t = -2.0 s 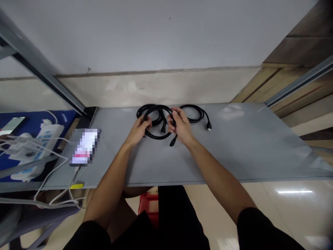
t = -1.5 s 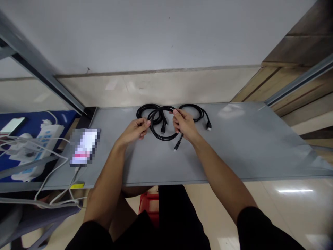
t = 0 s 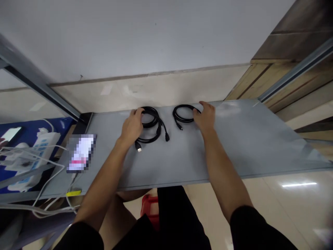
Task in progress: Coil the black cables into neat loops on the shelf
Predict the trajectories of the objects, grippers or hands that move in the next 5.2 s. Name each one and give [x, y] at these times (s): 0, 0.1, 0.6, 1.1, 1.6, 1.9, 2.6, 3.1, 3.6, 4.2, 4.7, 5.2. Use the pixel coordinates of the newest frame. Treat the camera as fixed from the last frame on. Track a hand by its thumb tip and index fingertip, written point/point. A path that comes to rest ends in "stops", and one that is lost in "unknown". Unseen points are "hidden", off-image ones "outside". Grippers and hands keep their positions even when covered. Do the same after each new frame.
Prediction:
coiled black cable: [148, 128] [148, 118] [147, 115] [144, 115] stops
coiled black cable: [185, 114] [186, 113] [191, 112] [163, 122] [141, 138] [143, 139] [141, 135] [142, 136] [147, 140] [144, 134] [146, 136] [140, 131]
left hand: [141, 114]/[145, 111] [141, 106]/[145, 104] [144, 109]/[146, 106] [154, 115]/[153, 107] [148, 121]/[149, 122] [150, 122]/[151, 123] [145, 120]/[147, 118] [147, 120]/[149, 119] [155, 125]/[155, 126] [132, 114]/[137, 107] [140, 117]/[142, 113] [108, 109]/[111, 107]
right hand: [194, 109]/[196, 103] [197, 113]/[201, 105] [200, 109]/[199, 101] [169, 107]/[167, 105] [153, 123]/[151, 122] [152, 131]/[148, 128] [166, 117]/[163, 114] [165, 116]/[161, 117] [156, 126]/[150, 122] [167, 115]/[163, 116] [166, 118]/[163, 112] [190, 101]/[185, 103]

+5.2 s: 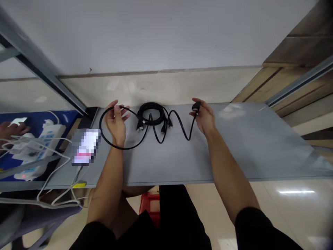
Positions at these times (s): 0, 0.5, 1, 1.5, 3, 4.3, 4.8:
coiled black cable: [148, 127] [149, 127] [150, 136] [151, 142] [162, 126] [165, 131] [168, 126]
left hand: [117, 103]/[118, 101] [122, 103]/[124, 107] [158, 128]/[157, 120] [152, 128]/[156, 117] [157, 120]/[158, 123] [157, 119]/[157, 122] [155, 125]/[158, 122]
right hand: [199, 100]/[192, 102] [205, 100]/[204, 109] [157, 127]/[162, 131] [168, 133]/[174, 137] [167, 113]/[170, 118] [164, 117]/[173, 122] [172, 110]/[172, 114]

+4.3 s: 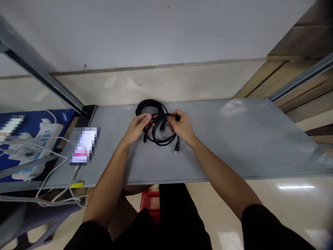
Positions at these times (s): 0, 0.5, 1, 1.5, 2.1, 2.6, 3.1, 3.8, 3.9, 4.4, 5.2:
coiled black cable: [150, 109] [150, 109] [150, 109] [150, 109] [150, 109] [150, 109] [149, 110] [147, 105] [149, 103] [165, 119] [151, 130]
coiled black cable: [163, 129] [166, 124] [162, 128] [157, 126] [161, 125] [192, 111] [197, 110] [192, 110] stops
left hand: [155, 116]/[155, 120] [153, 123]/[156, 120] [153, 114]/[155, 119] [149, 111]/[148, 113] [157, 118]/[155, 112] [149, 119]/[151, 115] [151, 121]/[146, 118] [148, 117]/[144, 115] [151, 118]/[146, 116] [141, 116]/[151, 102] [153, 118]/[153, 116]
right hand: [163, 114]/[171, 119] [170, 107]/[171, 111] [165, 110]/[170, 120] [165, 113]/[163, 118] [168, 110]/[164, 112] [194, 99]/[198, 104] [196, 101]/[196, 105] [211, 96]/[204, 99] [201, 96]/[194, 99] [171, 105]/[169, 105] [158, 115]/[158, 116]

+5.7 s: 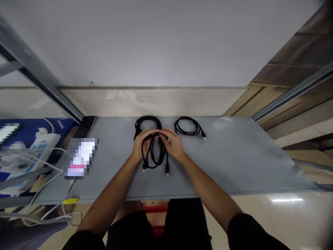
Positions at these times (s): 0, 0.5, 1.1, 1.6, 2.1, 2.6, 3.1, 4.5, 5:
coiled black cable: [153, 149] [141, 140] [149, 147] [151, 148] [144, 144] [147, 141] [146, 141] [156, 141] [155, 136]
left hand: [158, 137]/[159, 133] [139, 124]/[140, 123] [154, 133]/[152, 132] [152, 132]/[151, 132] [129, 123]/[131, 120] [105, 118]/[112, 118] [118, 117]/[123, 120] [151, 135]/[147, 127] [148, 134]/[147, 133]
right hand: [159, 135]/[155, 134] [178, 123]/[178, 121] [162, 133]/[158, 131] [158, 135]/[155, 134] [162, 134]/[159, 132] [209, 114]/[200, 123] [189, 118]/[194, 124] [162, 134]/[164, 145] [168, 127]/[166, 128]

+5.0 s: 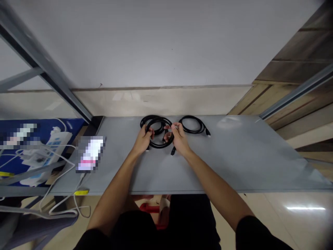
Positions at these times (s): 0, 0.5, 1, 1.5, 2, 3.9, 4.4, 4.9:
coiled black cable: [159, 133] [169, 129] [163, 136] [166, 133] [166, 135] [166, 138] [165, 140] [160, 135]
left hand: [152, 131]/[152, 130] [158, 129]/[151, 135] [158, 126]/[155, 127] [160, 126]/[161, 131] [157, 123]/[158, 129] [158, 125]/[160, 122] [161, 125]/[161, 127] [150, 120]/[151, 124]
right hand: [172, 123]/[170, 126] [172, 123]/[174, 122] [168, 128]/[168, 125] [177, 118]/[175, 129] [175, 118]/[174, 130] [169, 124]/[168, 123] [168, 124]/[166, 127] [166, 128]/[164, 128]

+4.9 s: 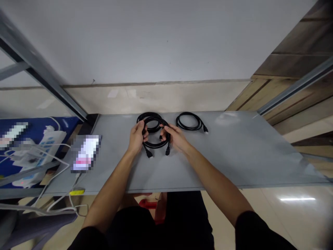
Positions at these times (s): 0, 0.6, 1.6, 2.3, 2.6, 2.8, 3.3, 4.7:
coiled black cable: [156, 133] [162, 129] [166, 129] [191, 113] [190, 119] stops
coiled black cable: [150, 122] [150, 122] [150, 122] [150, 122] [150, 122] [149, 122] [151, 116] [152, 139]
left hand: [146, 118]/[147, 122] [156, 131]/[154, 130] [158, 131]/[156, 127] [154, 130]/[156, 128] [150, 133]/[147, 126] [150, 131]/[147, 127] [149, 128]/[147, 125] [150, 124]/[147, 120]
right hand: [162, 126]/[160, 126] [169, 121]/[172, 122] [175, 115]/[174, 120] [200, 108]/[196, 111] [197, 113]/[194, 117] [196, 113]/[195, 118] [188, 111]/[184, 113] [170, 123]/[168, 122]

